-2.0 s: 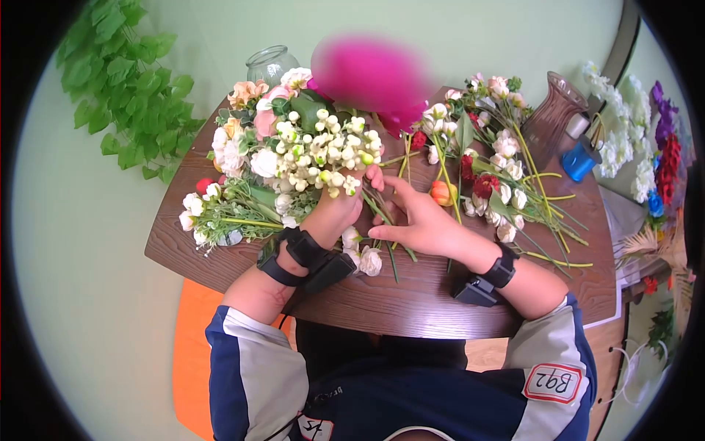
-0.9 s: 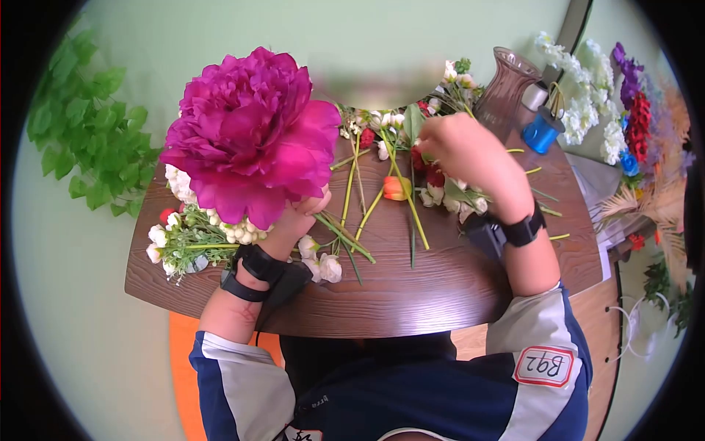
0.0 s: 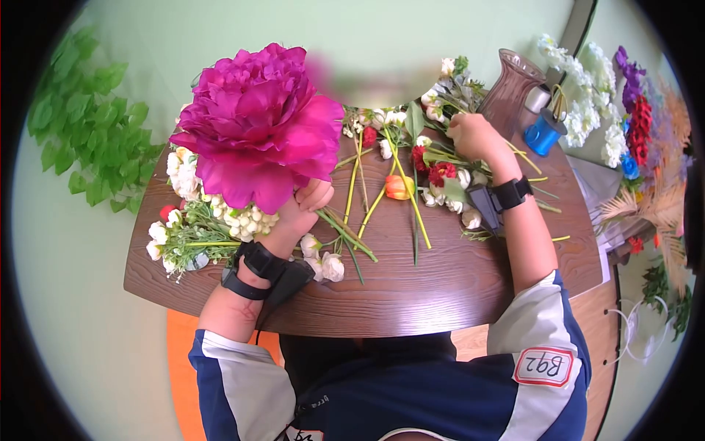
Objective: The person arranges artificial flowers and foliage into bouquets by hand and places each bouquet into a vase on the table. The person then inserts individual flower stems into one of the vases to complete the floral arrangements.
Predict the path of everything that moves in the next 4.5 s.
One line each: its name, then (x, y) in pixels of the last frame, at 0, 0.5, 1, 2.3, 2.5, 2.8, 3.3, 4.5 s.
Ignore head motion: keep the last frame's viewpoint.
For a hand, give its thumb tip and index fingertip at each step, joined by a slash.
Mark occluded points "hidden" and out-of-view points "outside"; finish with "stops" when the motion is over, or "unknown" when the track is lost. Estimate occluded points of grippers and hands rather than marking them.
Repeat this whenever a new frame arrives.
magenta peony and white berry bouquet: (256, 143) (254, 144) (256, 142) (263, 140) (268, 138) (281, 137) (282, 149) (193, 148)
cream rose sprig: (454, 130) (489, 71) (371, 168) (382, 172) (286, 196) (281, 200) (299, 222) (211, 192)
left hand: (294, 162)/(293, 186) (291, 159)/(291, 185) (295, 164)/(292, 185) (310, 149)/(305, 166) (304, 163)/(308, 167) (290, 185)/(313, 181) (267, 195)/(292, 191) (251, 149)/(247, 172)
right hand: (462, 135)/(457, 127) (498, 56)/(499, 38) (420, 114)/(417, 109) (438, 131)/(428, 121) (381, 179)/(369, 170) (362, 190)/(353, 176) (364, 196)/(364, 186) (357, 201)/(362, 192)

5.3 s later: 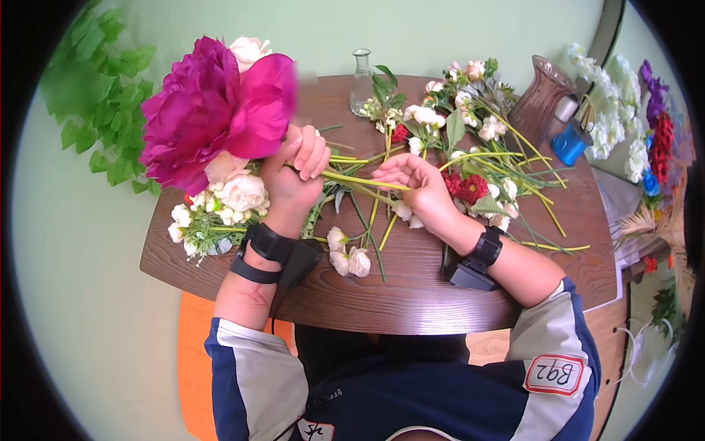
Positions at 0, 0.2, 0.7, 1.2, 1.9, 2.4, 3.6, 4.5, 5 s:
magenta peony and white berry bouquet: (222, 135) (243, 132) (233, 133) (236, 142) (255, 130) (284, 135) stops
cream rose sprig: (237, 185) (239, 191) (223, 190) (235, 203) (230, 179) (287, 104) (291, 90) (292, 91) (289, 97)
left hand: (295, 136)/(287, 158) (310, 143)/(300, 163) (303, 143)/(294, 164) (315, 150)/(306, 168) (336, 142)/(325, 165) (338, 143)/(336, 162) (351, 150)/(330, 171) (352, 150)/(337, 169) unknown
right hand: (402, 199)/(384, 168) (400, 207)/(377, 173) (377, 222)/(360, 192) (394, 164)/(382, 190) (381, 185)/(376, 199) (372, 204)/(375, 195) stops

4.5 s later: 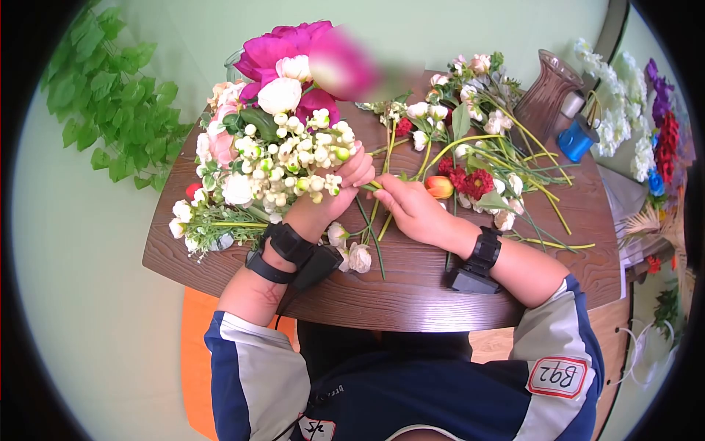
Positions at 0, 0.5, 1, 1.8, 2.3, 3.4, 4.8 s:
magenta peony and white berry bouquet: (289, 123) (288, 124) (287, 123) (273, 115) (280, 118) (303, 121) (282, 134)
cream rose sprig: (293, 84) (290, 91) (290, 90) (265, 78) (290, 72) (318, 77) hidden
pink and lilac flower bunch: (480, 80) (480, 80) (480, 80) (480, 80) (488, 80) (475, 18) (357, 119)
right hand: (375, 195)/(382, 193) (375, 194)/(382, 193) (374, 195)/(382, 193) (375, 194)/(377, 195) (508, 124)/(513, 121) (464, 108)/(459, 101) (398, 189)/(397, 182)

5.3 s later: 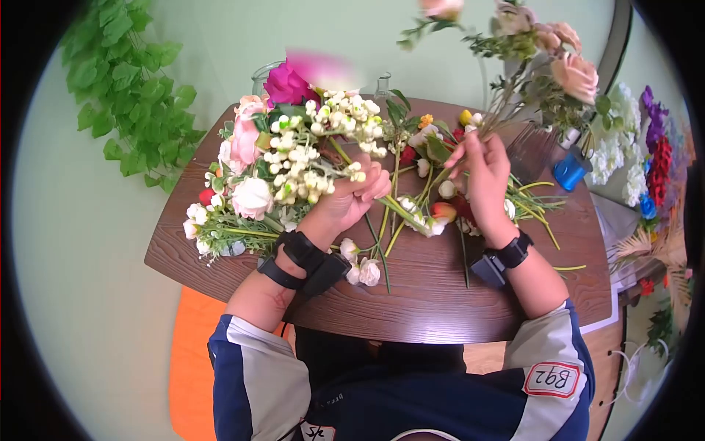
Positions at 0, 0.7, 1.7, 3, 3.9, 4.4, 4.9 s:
magenta peony and white berry bouquet: (306, 132) (315, 143) (358, 167) (307, 129) (331, 126) (317, 130) (318, 133)
cream rose sprig: hidden (318, 128) (406, 100) (307, 84) (300, 87) (296, 89) (299, 94)
pink and lilac flower bunch: (529, 61) (481, 106) stops
left hand: (372, 168)/(355, 181) (350, 196)/(336, 204) (379, 234)/(391, 210) (357, 158)/(351, 205) (373, 163)/(354, 199) (354, 180)/(334, 200) (349, 186)/(333, 200)
right hand: (470, 137)/(464, 141) (492, 135)/(488, 138) (437, 225)/(430, 208) (377, 238)/(387, 198) (378, 225)/(397, 253) (429, 169)/(440, 161) (467, 160)/(468, 155)

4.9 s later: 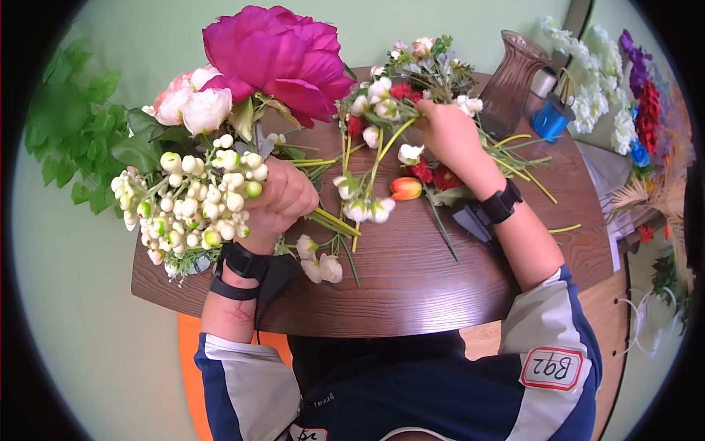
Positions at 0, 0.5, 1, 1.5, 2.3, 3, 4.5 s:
magenta peony and white berry bouquet: (226, 138) (228, 140) (224, 140) (224, 146) (220, 149) (251, 154) (235, 133)
cream rose sprig: (196, 103) (200, 99) (201, 98) (206, 99) (203, 103) (250, 87) hidden
white rose sprig: (365, 200) (392, 156) (377, 174) (332, 179) (449, 10) (319, 131) (307, 82)
small white rose sprig: (376, 104) (415, 69) (387, 104) (390, 143) stops
left hand: (265, 190)/(264, 204) (266, 189)/(264, 203) (268, 189)/(266, 203) (265, 189)/(266, 201) (271, 198)/(267, 203) (287, 181)/(306, 172) (283, 156)/(312, 153)
right hand: (425, 124)/(425, 119) (446, 88)/(450, 53) (434, 104)/(434, 83) (398, 136)/(384, 111) (500, 68)/(500, 59) (335, 196)/(337, 194) (337, 196)/(329, 177)

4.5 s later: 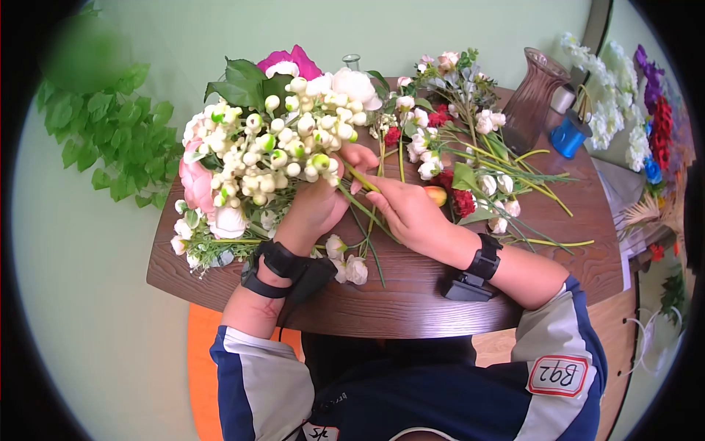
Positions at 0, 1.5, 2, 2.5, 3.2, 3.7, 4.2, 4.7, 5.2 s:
magenta peony and white berry bouquet: (275, 132) (285, 131) (281, 131) (284, 146) (283, 126) (307, 140) (303, 129) (249, 131) (250, 130)
white rose sprig: (347, 89) hidden (348, 104) (346, 120) hidden hidden hidden hidden hidden
small white rose sprig: (424, 152) (424, 152) (425, 153) (435, 99) (291, 215) (345, 273) (311, 199) (264, 176) (312, 52)
left hand: (323, 157)/(349, 157) (354, 163)/(348, 187) (319, 179)/(320, 199) (334, 188)/(318, 207) (357, 180)/(361, 191) (389, 194)/(374, 206) (364, 197)/(376, 202) (295, 143)/(317, 155) (298, 159)/(322, 158)
right hand: (369, 199)/(362, 181) (360, 220)/(355, 204) (431, 138)/(435, 132) (468, 105)/(477, 113) (397, 230)/(343, 188) (429, 240)/(429, 242) (389, 183)/(380, 170) (373, 204)/(366, 215) (393, 190)/(387, 183)

